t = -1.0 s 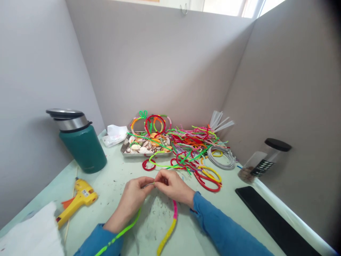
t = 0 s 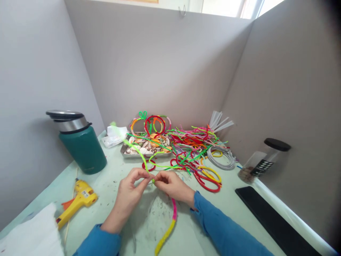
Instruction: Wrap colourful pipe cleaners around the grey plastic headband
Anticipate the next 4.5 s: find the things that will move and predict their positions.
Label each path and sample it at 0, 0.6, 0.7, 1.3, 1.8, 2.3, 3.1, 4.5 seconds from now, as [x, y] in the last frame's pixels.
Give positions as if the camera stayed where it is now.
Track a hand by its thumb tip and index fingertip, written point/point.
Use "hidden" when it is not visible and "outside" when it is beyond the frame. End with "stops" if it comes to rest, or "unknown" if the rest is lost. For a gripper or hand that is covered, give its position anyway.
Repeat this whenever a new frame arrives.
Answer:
neon green pipe cleaner: [136, 149] [121, 172] [120, 170] [116, 175] [116, 202] [112, 227] [126, 172] [125, 180]
left hand: [150, 177]/[149, 178] [154, 183]/[153, 182] [153, 183]/[153, 183] [154, 181]/[153, 182] [157, 182]/[153, 184] [155, 184]/[153, 184] [140, 183]/[151, 177] [154, 183]/[153, 185]

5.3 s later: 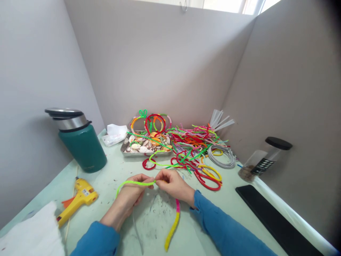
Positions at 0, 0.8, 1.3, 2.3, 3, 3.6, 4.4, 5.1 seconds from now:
grey headband partly wrapped in yellow, pink and orange: [176, 200] [175, 200] [166, 181] [176, 174] [182, 174] [172, 168] [168, 169] [162, 181]
neon green pipe cleaner: [127, 183] [129, 205] [129, 196] [136, 188] [152, 156] [132, 179] [149, 187] [142, 191]
left hand: [155, 176]/[152, 184] [150, 184]/[152, 185] [157, 185]/[154, 183] [154, 179]/[154, 165] [156, 177]/[157, 176] [155, 175]/[161, 174] [145, 168]/[150, 190] [152, 172]/[152, 175]
right hand: [158, 183]/[156, 183] [157, 183]/[157, 183] [158, 180]/[158, 182] [168, 164]/[167, 166] [180, 155]/[181, 159] [170, 161]/[170, 164] [166, 166]/[169, 171] [158, 179]/[160, 182]

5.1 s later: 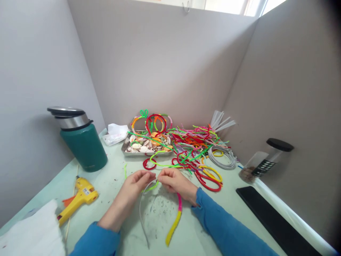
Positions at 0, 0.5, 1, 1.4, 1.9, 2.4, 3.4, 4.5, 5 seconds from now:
grey headband partly wrapped in yellow, pink and orange: [163, 181] [162, 187] [163, 187] [164, 190] [163, 192] [164, 181] [162, 179] stops
neon green pipe cleaner: [143, 191] [137, 176] [134, 175] [123, 183] [120, 190] [117, 191] [112, 195] [150, 208] [182, 212]
left hand: [153, 172]/[153, 175] [159, 181]/[155, 195] [159, 188]/[158, 192] [156, 189]/[155, 194] [154, 190]/[154, 194] [155, 182]/[154, 188] [151, 180]/[154, 184] [152, 180]/[154, 178] [153, 178]/[154, 180]
right hand: [159, 179]/[161, 182] [157, 189]/[157, 188] [161, 186]/[163, 187] [159, 189]/[162, 190] [159, 190]/[161, 192] [164, 180]/[158, 183] [159, 181]/[157, 181] [159, 182]/[157, 178] [155, 182]/[157, 183]

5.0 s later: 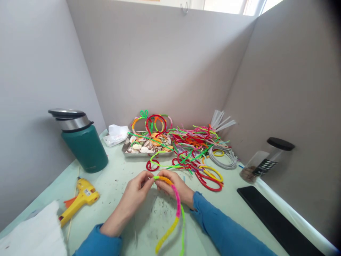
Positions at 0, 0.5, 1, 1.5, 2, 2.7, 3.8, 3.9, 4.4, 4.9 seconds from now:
grey headband partly wrapped in yellow, pink and orange: [164, 178] [164, 182] [165, 184] [166, 194] [163, 189] [164, 184] [166, 189] [166, 190] stops
neon green pipe cleaner: [183, 212] [187, 212] [188, 204] [185, 199] [185, 205] [166, 217] [184, 199] [185, 198] [184, 199] [185, 201]
left hand: [154, 178]/[155, 181] [155, 179]/[156, 182] [158, 181]/[157, 185] [163, 189]/[160, 195] [159, 182]/[155, 189] [159, 182]/[159, 185] [162, 184]/[160, 188] [162, 185]/[160, 190] [161, 185]/[156, 193] [161, 184]/[156, 192]
right hand: [156, 183]/[158, 183] [157, 182]/[159, 184] [158, 183]/[161, 185] [159, 180]/[163, 182] [159, 187]/[161, 193] [160, 176]/[161, 182] [159, 181]/[162, 182] [159, 182]/[162, 183] [159, 181]/[162, 186] [160, 186]/[168, 198]

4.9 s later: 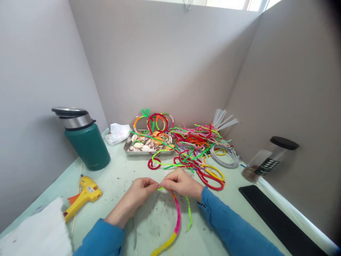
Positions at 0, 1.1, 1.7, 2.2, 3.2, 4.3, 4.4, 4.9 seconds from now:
grey headband partly wrapped in yellow, pink and orange: [167, 190] [167, 182] [168, 186] [169, 189] [166, 185] [167, 181] stops
neon green pipe cleaner: [187, 199] [169, 197] [160, 173] [160, 171] [156, 168] [151, 210] [154, 203] [148, 198]
left hand: [163, 182]/[157, 190] [161, 179]/[161, 183] [163, 181]/[157, 187] [165, 184]/[160, 191] [159, 176]/[152, 185] [161, 180]/[160, 182] stops
right hand: [162, 184]/[169, 195] [157, 181]/[159, 181] [165, 170]/[161, 166] [159, 175]/[161, 176] [155, 189]/[156, 190] [157, 192]/[154, 191] [156, 192]/[155, 192] [157, 191]/[160, 195]

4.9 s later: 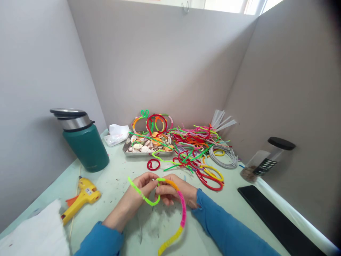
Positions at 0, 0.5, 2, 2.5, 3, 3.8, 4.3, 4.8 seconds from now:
grey headband partly wrapped in yellow, pink and orange: [168, 182] [168, 183] [168, 179] [169, 179] [169, 181] [167, 180] [166, 182] [168, 192]
neon green pipe cleaner: [147, 200] [147, 200] [150, 164] [150, 163] [154, 184] [160, 205] [162, 211] [165, 202]
left hand: [162, 180]/[159, 182] [161, 179]/[158, 181] [156, 173]/[154, 185] [156, 178]/[159, 181] [160, 181]/[160, 181] [150, 182]/[157, 178] [157, 178]/[155, 183] [162, 185]/[158, 191]
right hand: [156, 192]/[159, 197] [156, 193]/[158, 199] [160, 178]/[165, 191] [162, 176]/[165, 191] [161, 180]/[165, 192] [156, 186]/[161, 189] [158, 185]/[162, 191] [160, 179]/[160, 182]

